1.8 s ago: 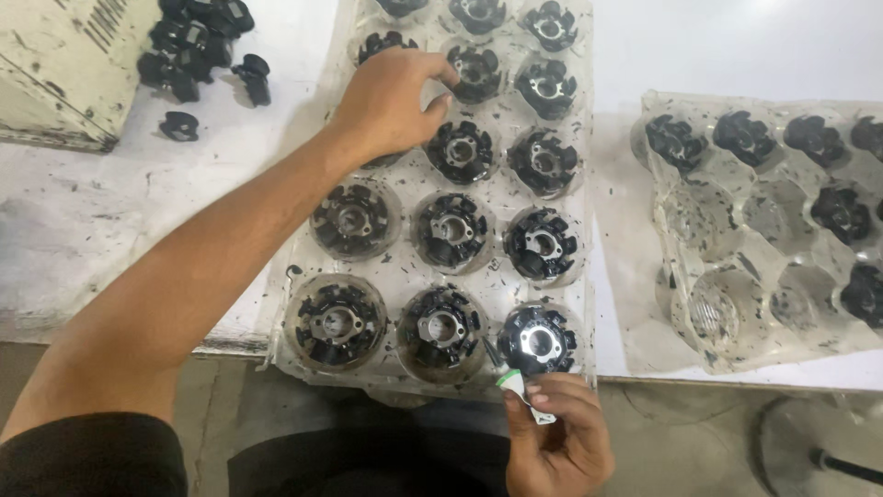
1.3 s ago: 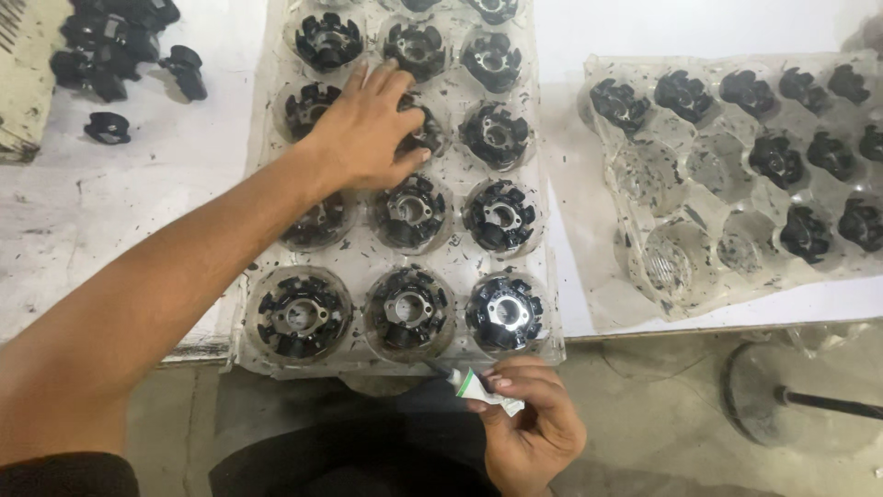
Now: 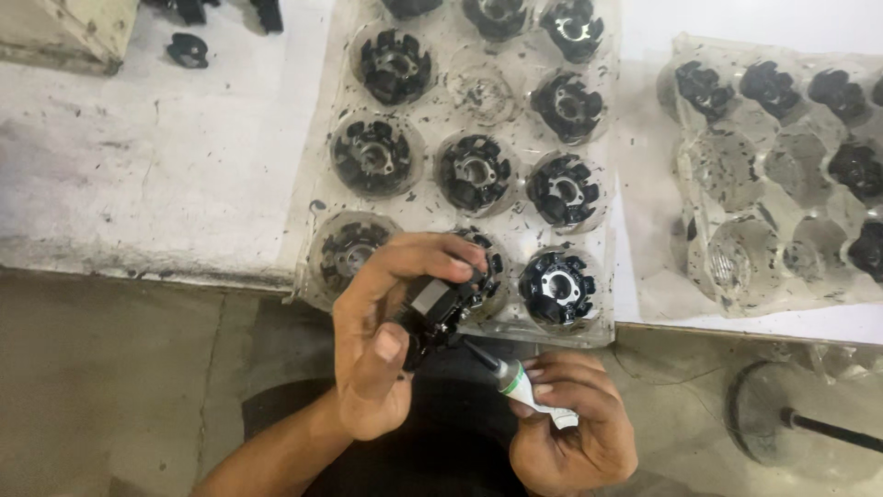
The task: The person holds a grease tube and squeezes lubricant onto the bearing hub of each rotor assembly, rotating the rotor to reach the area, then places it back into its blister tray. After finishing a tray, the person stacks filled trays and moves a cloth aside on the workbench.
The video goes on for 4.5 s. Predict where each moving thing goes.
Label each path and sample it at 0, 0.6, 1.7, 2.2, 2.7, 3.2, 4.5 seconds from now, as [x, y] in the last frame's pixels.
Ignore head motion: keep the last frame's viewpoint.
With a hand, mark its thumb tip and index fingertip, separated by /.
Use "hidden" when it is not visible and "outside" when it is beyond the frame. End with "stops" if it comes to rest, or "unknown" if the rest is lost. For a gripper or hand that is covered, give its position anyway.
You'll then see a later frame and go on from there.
white grease tube with black nozzle: [524, 387] [523, 382] [533, 365] [532, 368] [585, 357] [567, 341] [552, 351]
black rotor with silver hub: [439, 306] [444, 312] [448, 292] [450, 293] [445, 183] [481, 92] [495, 98]
black rotor with silver hub: [497, 11] [497, 11] [497, 11] [497, 11] [497, 11] [497, 11] [475, 225]
left hand: [390, 325]/[448, 271] [397, 321]/[478, 276] [393, 257]/[447, 234] [401, 259]/[453, 241] [415, 124]/[462, 135] [492, 42]/[496, 40] [436, 234]/[472, 164]
right hand: [524, 377]/[544, 390] [532, 373]/[548, 384] [534, 358]/[570, 375] [527, 358]/[566, 375] [579, 356]/[611, 371] [558, 346]/[586, 355] [539, 353]/[578, 365]

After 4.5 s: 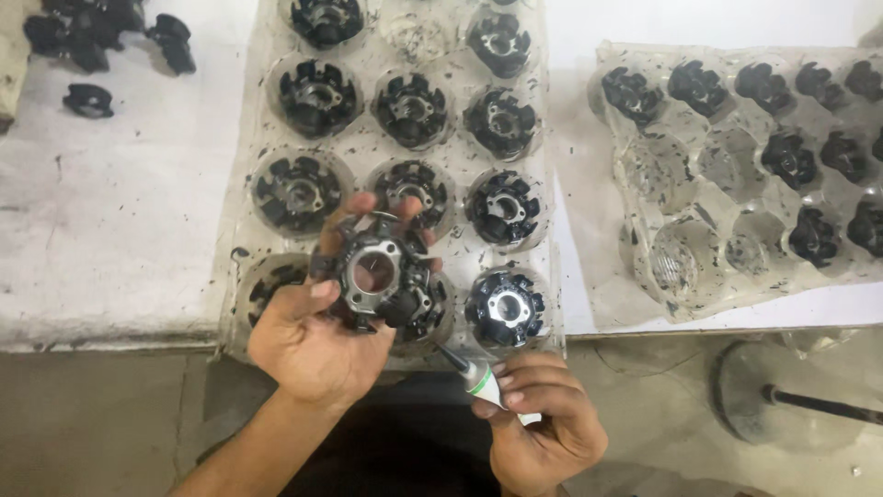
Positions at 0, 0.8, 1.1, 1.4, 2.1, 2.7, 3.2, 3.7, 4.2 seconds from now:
white grease tube with black nozzle: [488, 387] [461, 440] [455, 435] [457, 433] [463, 436] [469, 431] [504, 432] [478, 446] [477, 441]
black rotor with silver hub: [374, 271] [331, 400] [325, 400] [322, 394] [346, 377] [359, 370] [357, 369] [374, 380] [383, 373]
left hand: [321, 289]/[370, 203] [346, 409]/[389, 342] [350, 405]/[386, 346] [351, 398]/[389, 340] [355, 385]/[393, 335] [306, 345]/[363, 302] [307, 357]/[362, 296] [326, 356]/[389, 314] [335, 346]/[393, 314]
right hand: [475, 390]/[515, 400] [461, 428]/[490, 455] [457, 425]/[481, 455] [461, 427]/[478, 451] [468, 428]/[484, 451] [457, 428]/[491, 441] [482, 431]/[532, 446] [468, 425]/[507, 455] [470, 423]/[506, 452]

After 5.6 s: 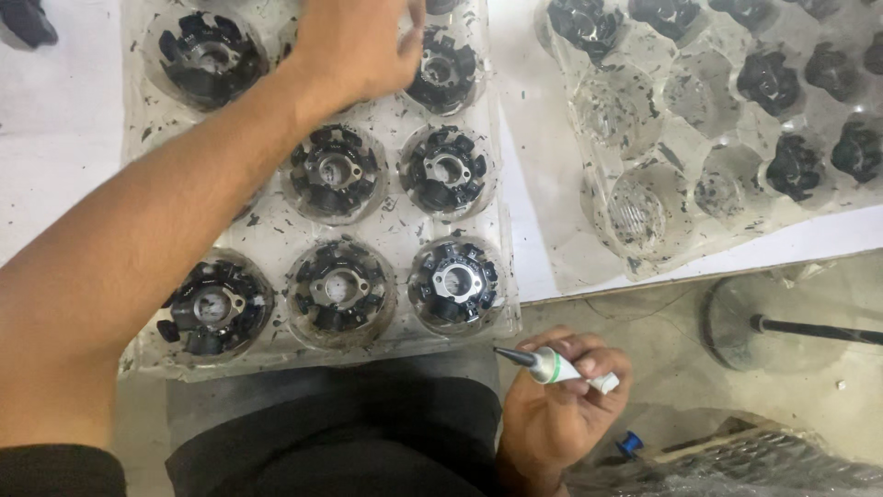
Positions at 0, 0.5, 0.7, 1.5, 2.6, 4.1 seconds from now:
white grease tube with black nozzle: [555, 367] [557, 358] [523, 366] [416, 438] [437, 407] [440, 400]
black rotor with silver hub: [441, 72] [431, 139] [325, 279] [252, 401] [299, 356] [341, 343]
left hand: [425, 55]/[422, 43] [435, 182]/[418, 166] [316, 312]/[330, 198] [241, 437]/[306, 346] [228, 350]/[298, 283] [279, 317]/[338, 294]
right hand: [571, 380]/[583, 365] [564, 375]/[579, 354] [531, 390]/[540, 369] [423, 435]/[443, 444] [436, 413]/[470, 412] [432, 402]/[468, 413]

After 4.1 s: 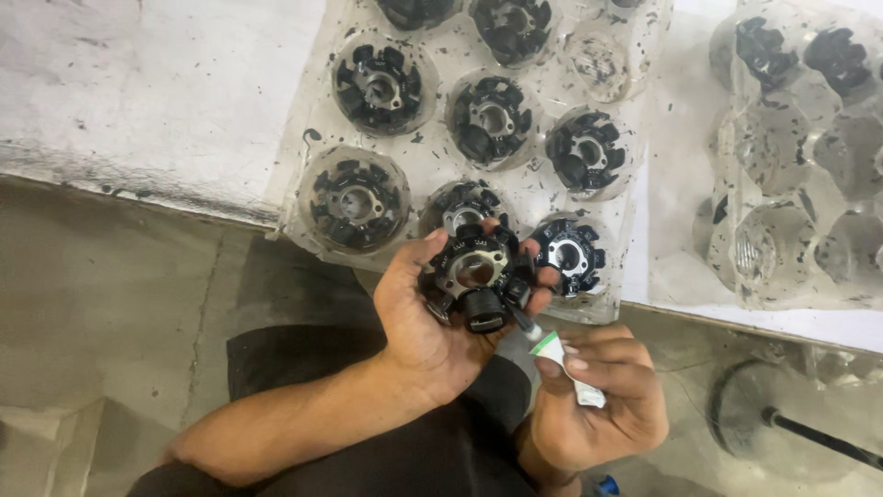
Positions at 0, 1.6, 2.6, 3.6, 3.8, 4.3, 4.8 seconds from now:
white grease tube with black nozzle: [552, 352] [651, 379] [537, 391] [535, 373] [538, 375] [560, 368] [553, 370]
black rotor with silver hub: [476, 272] [612, 57] stops
left hand: [428, 230]/[486, 227] [693, 37]/[667, 29] [432, 290]/[468, 238] [471, 300]/[506, 251] [472, 296]/[505, 248] [402, 237]/[476, 211] [420, 237]/[486, 224]
right hand: [546, 350]/[575, 371] [641, 376]/[676, 401] [522, 389]/[567, 407] [542, 364]/[564, 385] [545, 366]/[567, 388] [559, 369]/[598, 389] [551, 357]/[585, 384]

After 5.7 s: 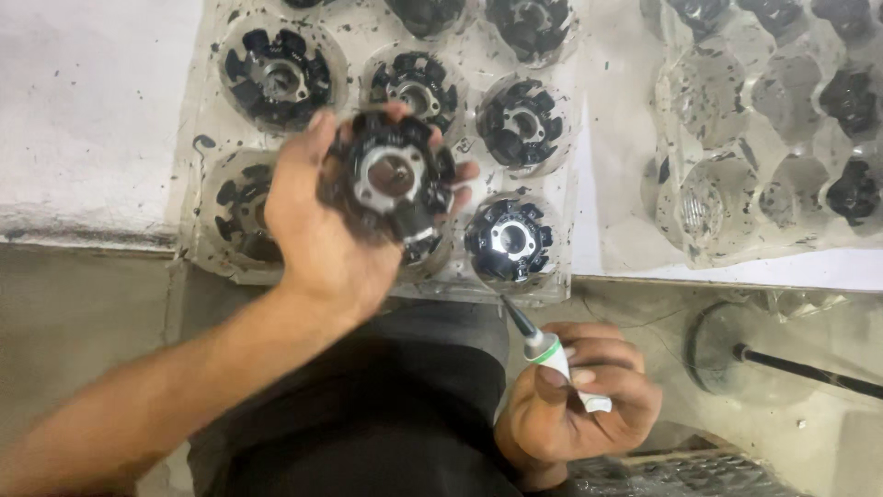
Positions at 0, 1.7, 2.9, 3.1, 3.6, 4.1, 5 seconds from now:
white grease tube with black nozzle: [552, 358] [548, 294] [447, 378] [449, 373] [452, 365] [490, 355] [465, 352]
black rotor with silver hub: [390, 175] outside stops
black rotor with silver hub: hidden outside [378, 303] [382, 298] [385, 284] [392, 266] [407, 268]
left hand: [317, 110]/[408, 118] outside [342, 373]/[367, 271] [344, 368]/[377, 272] [356, 333]/[383, 250] [279, 252]/[352, 198] [325, 244]/[391, 211]
right hand: [553, 360]/[587, 369] [536, 297]/[557, 303] [434, 366]/[471, 387] [439, 364]/[474, 382] [447, 357]/[476, 374] [471, 356]/[526, 362] [451, 337]/[491, 359]

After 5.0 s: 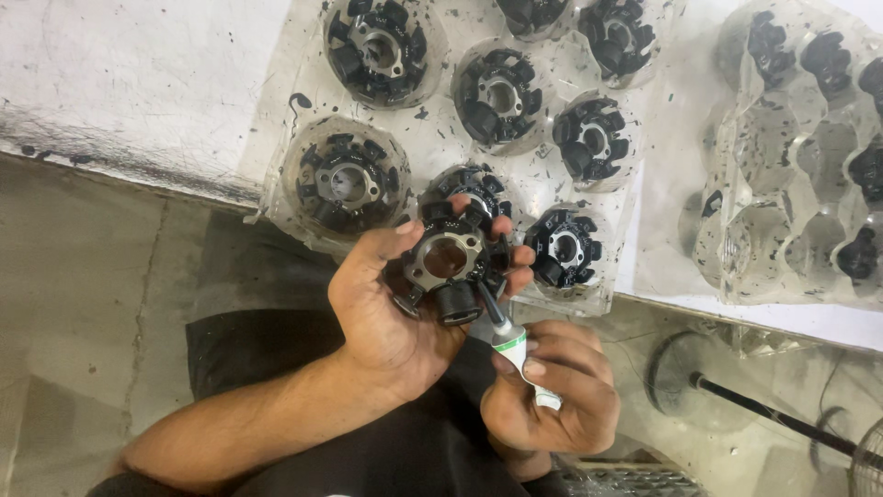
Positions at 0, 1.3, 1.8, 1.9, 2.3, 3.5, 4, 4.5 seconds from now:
white grease tube with black nozzle: [515, 351] [581, 302] [590, 307] [582, 304] [582, 284] [570, 322] [552, 377] [540, 380]
black rotor with silver hub: [446, 258] hidden hidden hidden outside hidden hidden hidden
black rotor with silver hub: hidden hidden hidden hidden hidden [451, 248] [451, 276] [457, 286]
right hand: [499, 334]/[542, 361] [576, 298]/[589, 305] [593, 312]/[608, 298] [592, 315]/[611, 300] [593, 301]/[603, 294] [590, 328]/[601, 321] [541, 378]/[574, 395] [538, 367]/[575, 399]

